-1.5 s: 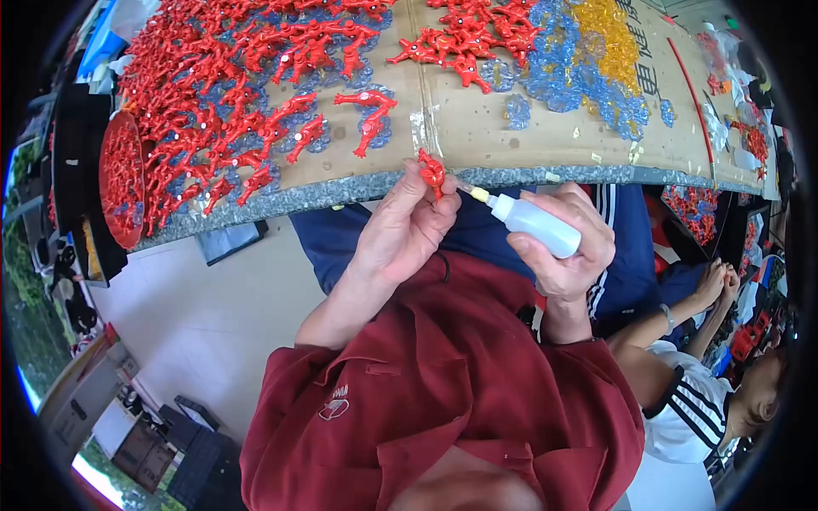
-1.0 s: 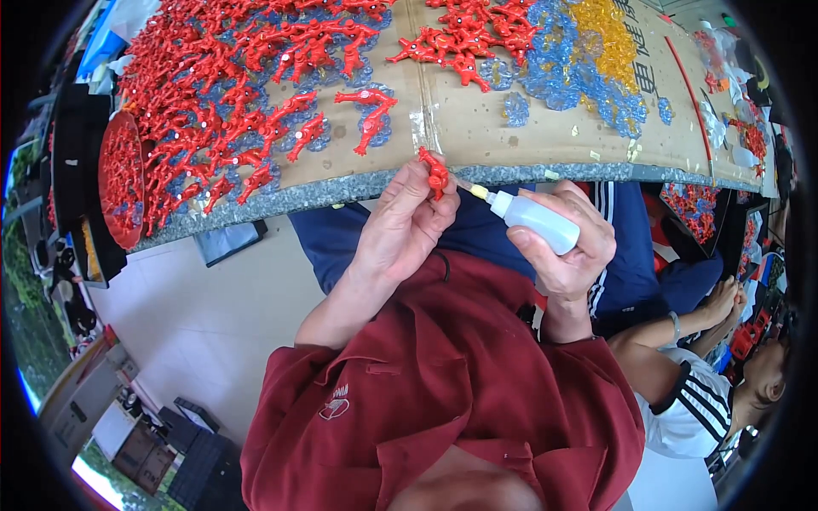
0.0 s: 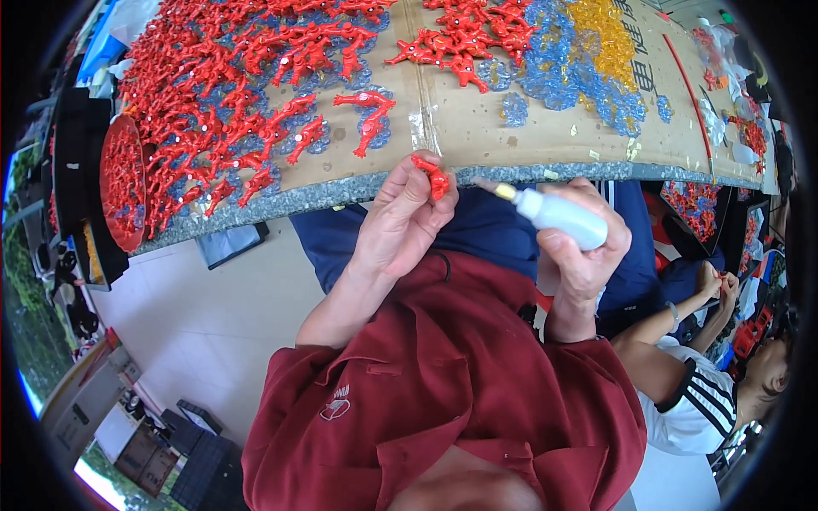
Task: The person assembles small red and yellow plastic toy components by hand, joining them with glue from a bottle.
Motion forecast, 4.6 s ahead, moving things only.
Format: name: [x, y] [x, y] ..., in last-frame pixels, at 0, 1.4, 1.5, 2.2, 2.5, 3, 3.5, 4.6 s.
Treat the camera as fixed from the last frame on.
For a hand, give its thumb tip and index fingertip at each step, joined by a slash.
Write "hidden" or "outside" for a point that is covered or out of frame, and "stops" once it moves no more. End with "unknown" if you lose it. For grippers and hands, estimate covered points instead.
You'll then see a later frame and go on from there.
white glue bottle: [560, 217] [476, 131] stops
red plastic toy figure: [433, 178] [461, 185] [460, 186] [464, 209] [468, 209] [470, 210] [469, 212] [448, 232]
blue and yellow toy base: [513, 110] [502, 181] [500, 182] [503, 214] [498, 226] [495, 225] [489, 225] [472, 252]
left hand: [408, 168]/[432, 157] [453, 190]/[460, 170] [453, 191]/[459, 169] [454, 215]/[460, 190] [462, 217]/[459, 192] [463, 215]/[462, 195] [462, 210]/[462, 198] [436, 241]/[439, 230]
right hand: [524, 237]/[543, 196] [512, 193]/[511, 170] [508, 194]/[509, 172] [500, 239]/[511, 205] [499, 242]/[508, 214] [497, 232]/[502, 209] [487, 230]/[496, 209] [456, 269]/[478, 243]

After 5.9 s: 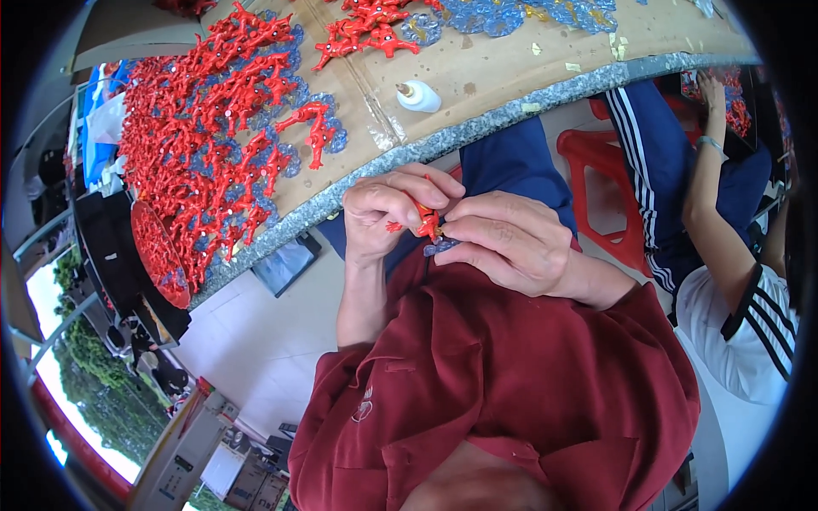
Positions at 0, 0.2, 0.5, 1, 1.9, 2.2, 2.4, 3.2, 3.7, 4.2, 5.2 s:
white glue bottle: [418, 96] [418, 96] [418, 96] [418, 96] [418, 96] [418, 96] [418, 96] [508, 75] [502, 75] [488, 96] [522, 151]
red plastic toy figure: [426, 222] [425, 222] [427, 220] [425, 220] [326, 190] [324, 176] [328, 173] [305, 173] stops
red plastic toy figure: [389, 41] [389, 41] [389, 41] [389, 41] [389, 41] [389, 41] [389, 41] [379, 34] [445, 101] [423, 128] [408, 150]
blue and yellow toy base: [441, 244] [440, 244] [440, 244] [439, 242] [325, 172] [321, 160] [323, 161] [307, 160] stops
left hand: [413, 229]/[412, 225] [415, 227]/[418, 225] [412, 226]/[422, 224] [408, 226]/[419, 224] [328, 204]/[323, 184] [318, 181]/[298, 172] [318, 183]/[298, 174] [410, 69]/[400, 45] [470, 138]/[459, 120] [429, 140]/[411, 108] [385, 162]/[394, 113]
right hand: [447, 256]/[455, 229] [445, 257]/[454, 230] [444, 256]/[455, 229] [445, 254]/[452, 227] [469, 144]/[474, 110] [445, 135]/[454, 77] [420, 127]/[424, 71] [492, 86]/[504, 59] [489, 91]/[493, 59] [474, 119]/[481, 75] [490, 175]/[502, 123]

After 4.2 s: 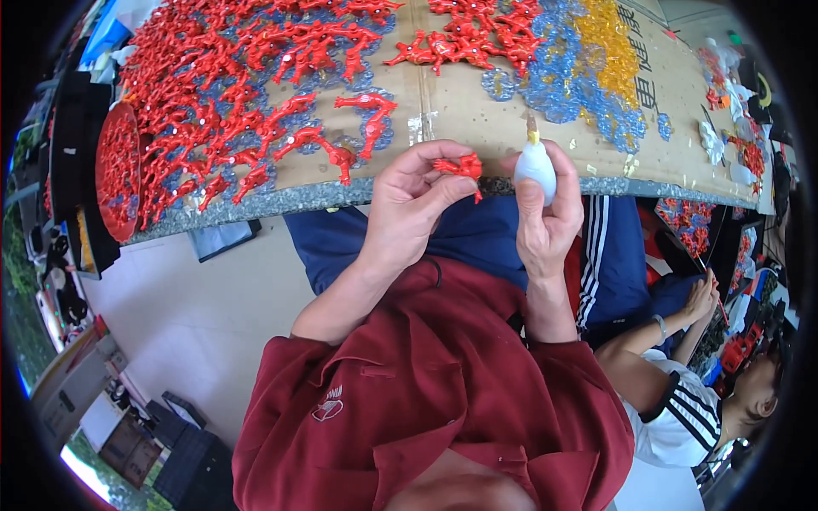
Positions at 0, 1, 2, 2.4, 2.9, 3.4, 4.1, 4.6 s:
white glue bottle: [534, 170] [554, 227] [526, 165] [470, 126] stops
red plastic toy figure: [463, 167] [441, 180] [430, 182] [426, 181] [428, 183] [465, 199] [459, 219] [463, 219]
blue and yellow toy base: [500, 83] [500, 83] [500, 83] [500, 83] [502, 90] [500, 185] [490, 230] [485, 234]
left hand: [467, 181]/[461, 145] [424, 183]/[442, 142] [411, 189]/[432, 141] [405, 190]/[429, 148] [410, 192]/[430, 159] [447, 204]/[479, 182] [451, 226]/[453, 208] [456, 221]/[455, 206]
right hand: [510, 181]/[531, 148] [513, 233]/[541, 197] [503, 175]/[522, 141] [467, 144]/[482, 109] [511, 112]/[520, 85] [501, 208]/[503, 171] [501, 234]/[499, 211] [494, 237]/[493, 213]

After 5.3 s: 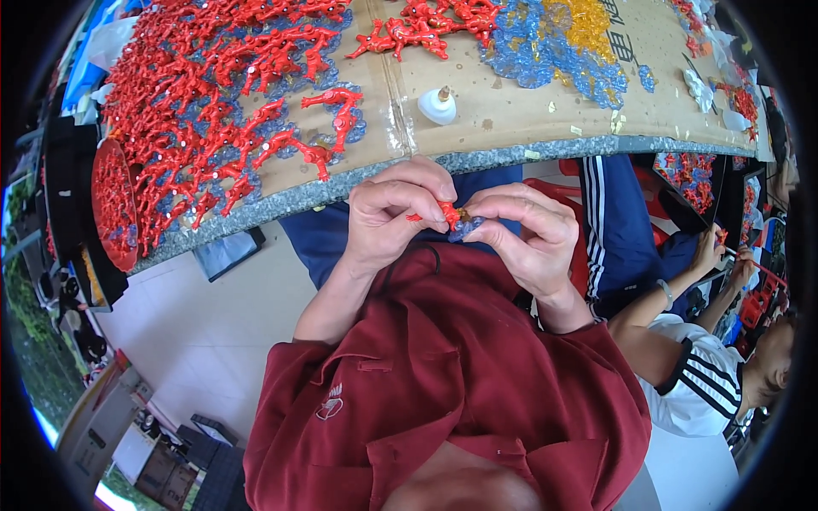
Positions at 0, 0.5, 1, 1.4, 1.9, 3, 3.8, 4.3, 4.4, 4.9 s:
red plastic toy figure: [314, 156] [314, 156] [314, 156] [314, 156] [314, 156] [314, 156] [314, 156] [294, 116] stops
red plastic toy figure: [446, 213] [429, 217] [425, 224] [423, 227] [423, 226] [426, 223] [287, 188] hidden hidden hidden
blue and yellow toy base: [464, 227] [445, 240] [437, 251] [434, 252] [436, 245] [441, 244] [300, 174] hidden hidden hidden
red toy figure on blue base: [345, 124] [345, 124] [345, 124] [345, 124] [345, 124] [345, 124] [345, 124] [335, 100] [341, 109] [326, 114]
red toy figure on blue base: [332, 97] [332, 97] [332, 97] [332, 97] [332, 97] [332, 97] [332, 97] [307, 71] [305, 77] [305, 77]
left hand: [449, 225]/[438, 222] [422, 232]/[413, 223] [413, 236]/[409, 232] [410, 236]/[403, 233] [400, 239]/[405, 238] [426, 232]/[417, 225] [298, 186]/[281, 175] [291, 139]/[269, 110] [292, 149]/[266, 117] [288, 166]/[262, 139]
right hand: [467, 235]/[473, 211] [450, 248]/[462, 224] [444, 259]/[453, 237] [443, 261]/[452, 240] [441, 257]/[456, 237] [444, 251]/[454, 227] [381, 199]/[392, 134] [334, 134]/[344, 47] [348, 142]/[361, 51] [359, 137]/[354, 63]

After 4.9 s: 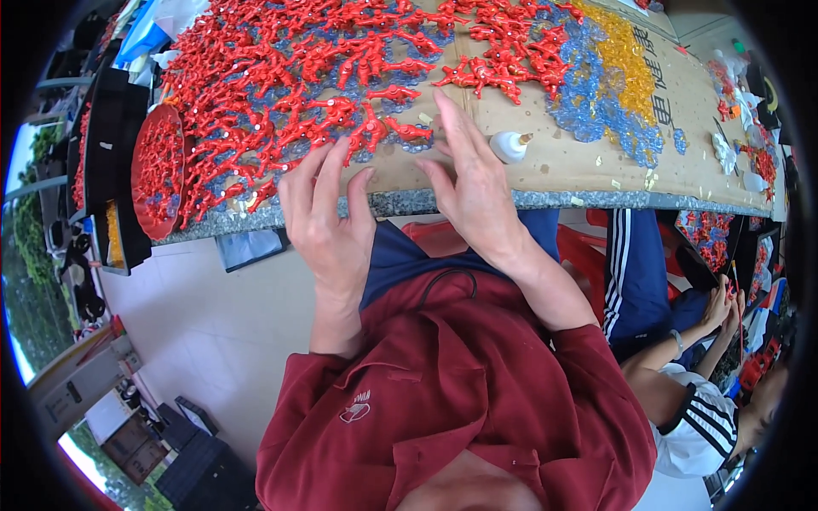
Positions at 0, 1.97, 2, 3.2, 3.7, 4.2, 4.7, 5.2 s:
white glue bottle: [507, 147] [572, 177] [576, 177] [568, 229] [572, 229] [526, 147] [519, 144] [519, 144]
red plastic toy figure: hidden [547, 161] [544, 160] [474, 187] [474, 192] [473, 197] [482, 200] [490, 199]
blue and yellow toy base: hidden hidden hidden hidden hidden hidden [563, 155] [522, 208]
left hand: [359, 174]/[345, 143] [533, 169]/[538, 143] [533, 167]/[538, 141] [457, 188]/[477, 166] unknown
right hand: [429, 161]/[441, 94] [547, 174]/[570, 155] [549, 177]/[573, 155] [538, 238]/[555, 204] [541, 237]/[558, 208] [518, 163]/[533, 137] [574, 168]/[585, 160] [529, 221]/[534, 203]

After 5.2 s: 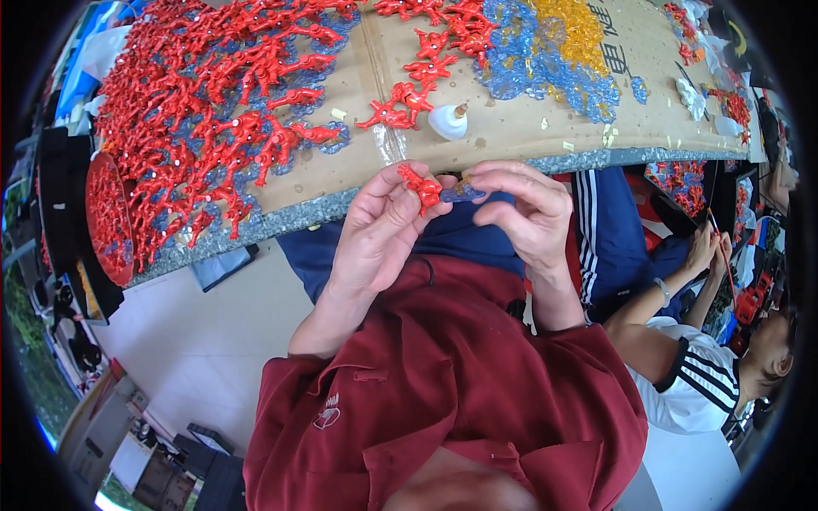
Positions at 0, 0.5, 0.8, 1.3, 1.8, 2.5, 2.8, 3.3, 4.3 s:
red plastic toy figure: [423, 188] [423, 190] [424, 197] [428, 195] [432, 207] [431, 210] [431, 214] [424, 220] [411, 240]
blue and yellow toy base: [463, 192] [459, 194] [456, 189] [456, 195] [459, 227] [458, 229] [457, 228] [442, 241] [432, 248]
left hand: [407, 196]/[419, 166] [412, 197]/[420, 167] [417, 207]/[417, 179] [421, 203]/[419, 176] [430, 219]/[433, 185] [430, 223]/[430, 191] [432, 230]/[422, 204] [425, 234]/[413, 226] [409, 241]/[412, 231]
right hand: [474, 204]/[475, 184] [475, 203]/[469, 183] [464, 220]/[469, 184] [464, 225]/[470, 189] [461, 241]/[464, 203] [464, 230]/[466, 209] [459, 233]/[462, 212] [443, 248]/[456, 223] [428, 255]/[430, 230]

